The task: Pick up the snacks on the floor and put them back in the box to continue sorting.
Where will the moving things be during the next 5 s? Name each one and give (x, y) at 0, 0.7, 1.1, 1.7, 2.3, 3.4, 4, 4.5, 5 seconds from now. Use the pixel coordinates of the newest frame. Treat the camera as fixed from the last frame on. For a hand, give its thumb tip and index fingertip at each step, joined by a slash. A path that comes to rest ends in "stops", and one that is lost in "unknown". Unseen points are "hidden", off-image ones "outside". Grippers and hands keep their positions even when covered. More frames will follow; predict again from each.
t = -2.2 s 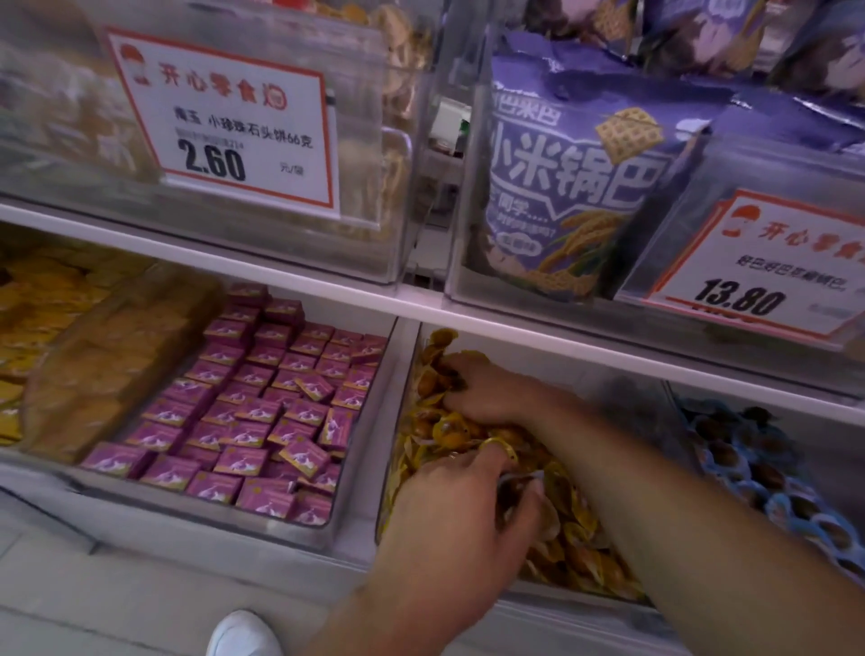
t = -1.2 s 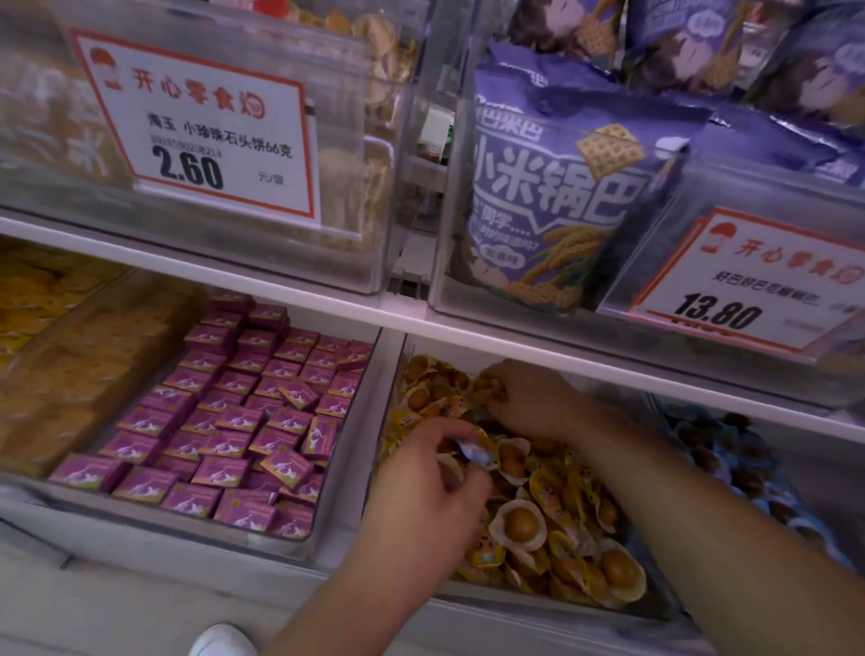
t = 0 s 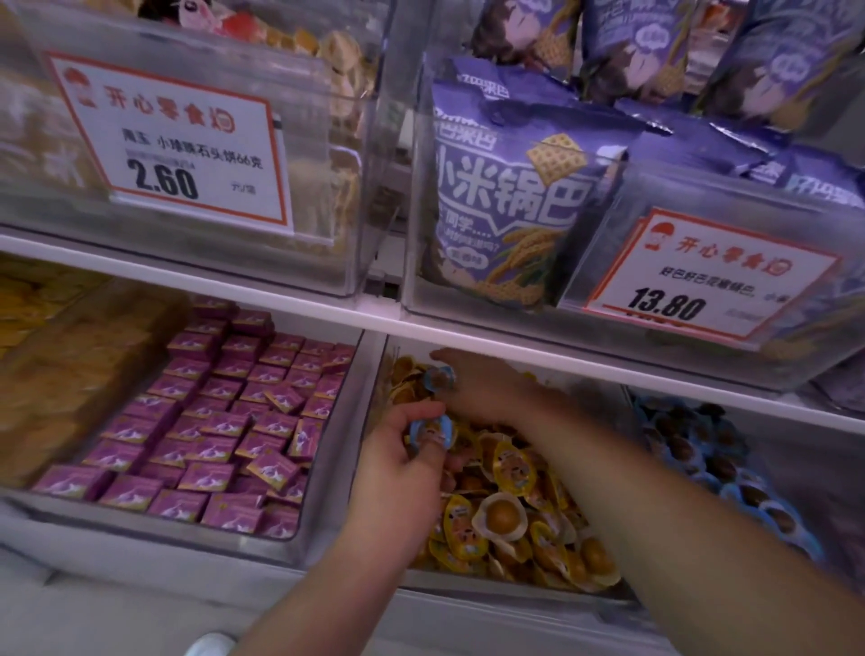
blue snack cup: (430, 433) (440, 433) (434, 450) (449, 459) (406, 464) (371, 435) (376, 432) (374, 431) (385, 427)
pile of yellow snack cups: (493, 494) (505, 494) (497, 485) (506, 473) (499, 440) (475, 453) (484, 469) (470, 479) (478, 475)
left hand: (432, 430)/(445, 408) (451, 424)/(465, 407) (434, 446)/(459, 433) (448, 452)/(477, 445) (423, 424)/(448, 421) (383, 411)/(409, 400) (389, 407)/(416, 398) stops
right hand: (428, 390)/(432, 378) (515, 407)/(488, 390) (510, 365)/(505, 381) (490, 374)/(476, 393) (439, 542)/(412, 490) (451, 445)/(432, 427) (502, 417)/(502, 437) (441, 439)/(440, 382) (468, 467)/(462, 459)

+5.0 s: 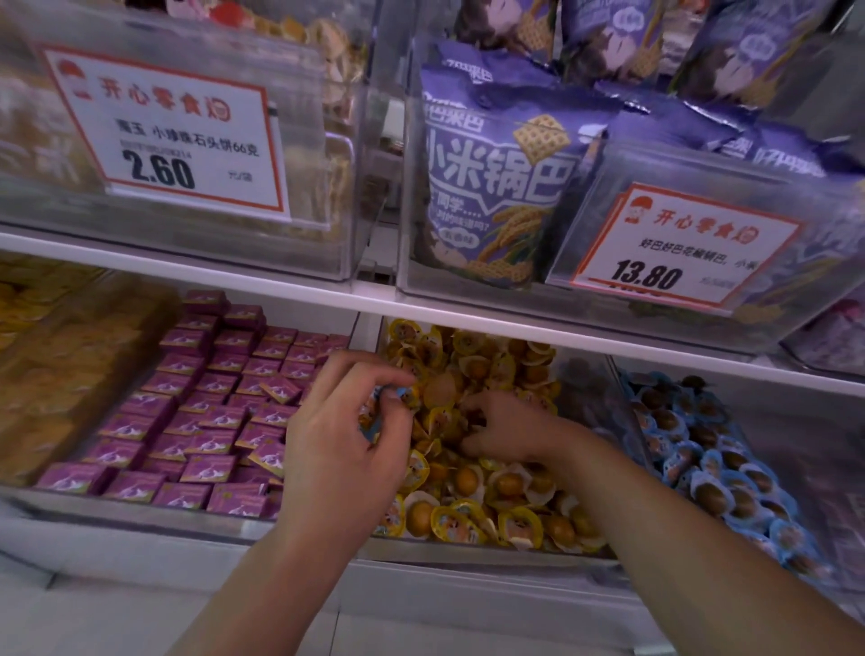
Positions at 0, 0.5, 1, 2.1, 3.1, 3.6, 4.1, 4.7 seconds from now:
blue snack cup: (383, 408) (373, 411) (499, 404) hidden hidden hidden hidden hidden
pile of yellow snack cups: (473, 453) (469, 461) (448, 393) (473, 409) (477, 429) (485, 431) (478, 440) (483, 426)
left hand: (387, 391)/(407, 382) (389, 391)/(408, 381) (502, 403)/(508, 360) (569, 531)/(539, 446) (474, 440)/(421, 368) (455, 479)/(492, 416) (450, 437)/(444, 426) (480, 480)/(475, 433)
right hand: (463, 447)/(457, 439) (435, 444)/(432, 431) (541, 415)/(508, 411) (505, 433)/(505, 389) (496, 337)/(458, 361) (484, 434)/(467, 411) (475, 395)/(459, 414) (516, 399)/(485, 420)

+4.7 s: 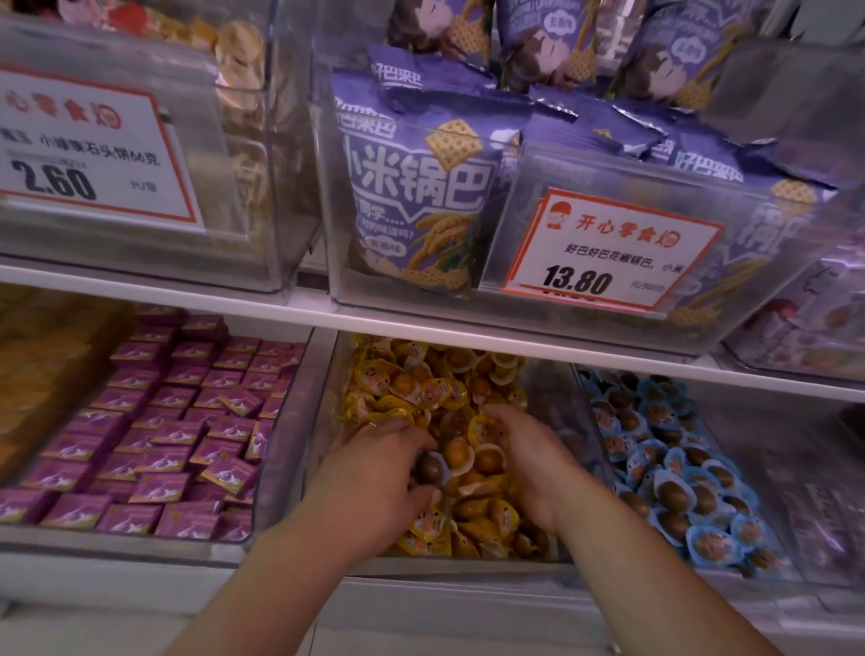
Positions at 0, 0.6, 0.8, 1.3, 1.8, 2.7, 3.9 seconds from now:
blue snack cup: (431, 469) (402, 393) (394, 377) (397, 379) (380, 386) (381, 380) (365, 380)
blue snack cup: hidden hidden hidden (467, 464) (388, 412) (388, 405) (365, 402)
pile of yellow snack cups: (446, 433) (438, 449) (434, 454) (428, 457) (440, 464) (441, 462) (428, 434)
left hand: (443, 488)/(439, 440) (404, 386)/(418, 381) (388, 368)/(402, 364) (394, 361)/(405, 365) (388, 373)/(396, 375) (386, 365)/(396, 364) (368, 363)/(377, 352)
right hand: (480, 404)/(451, 425) (445, 455)/(441, 434) (454, 467)/(447, 446) (456, 472)/(460, 445) (457, 378)/(441, 360) (468, 390)/(476, 379) (387, 533)/(385, 452)

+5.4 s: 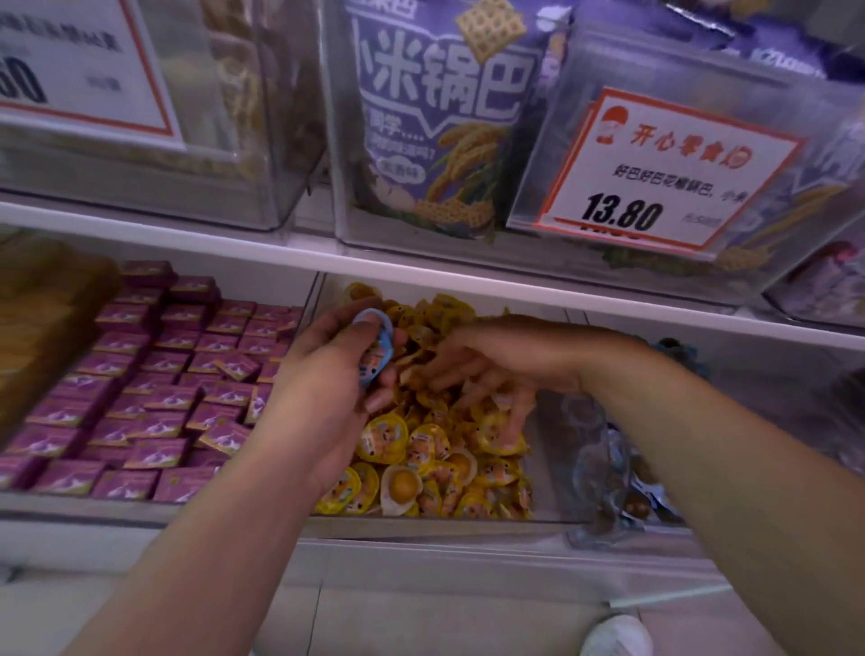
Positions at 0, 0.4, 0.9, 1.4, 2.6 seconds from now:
blue snack cup: (372, 338) (370, 335) (366, 333) (390, 340) hidden
blue snack cup: (374, 357) (362, 352) (359, 352) (404, 367) hidden
pile of yellow snack cups: (426, 426) (444, 396) (434, 424) (447, 419) (444, 399)
left hand: (376, 319)/(385, 306) (375, 314)/(388, 306) (371, 312)/(383, 300) (395, 319)/(396, 315) (548, 407)/(513, 348)
right hand: (438, 342)/(421, 377) (384, 445)/(349, 459) (424, 305)/(420, 297) (465, 372)/(449, 330) (656, 415)/(651, 383)

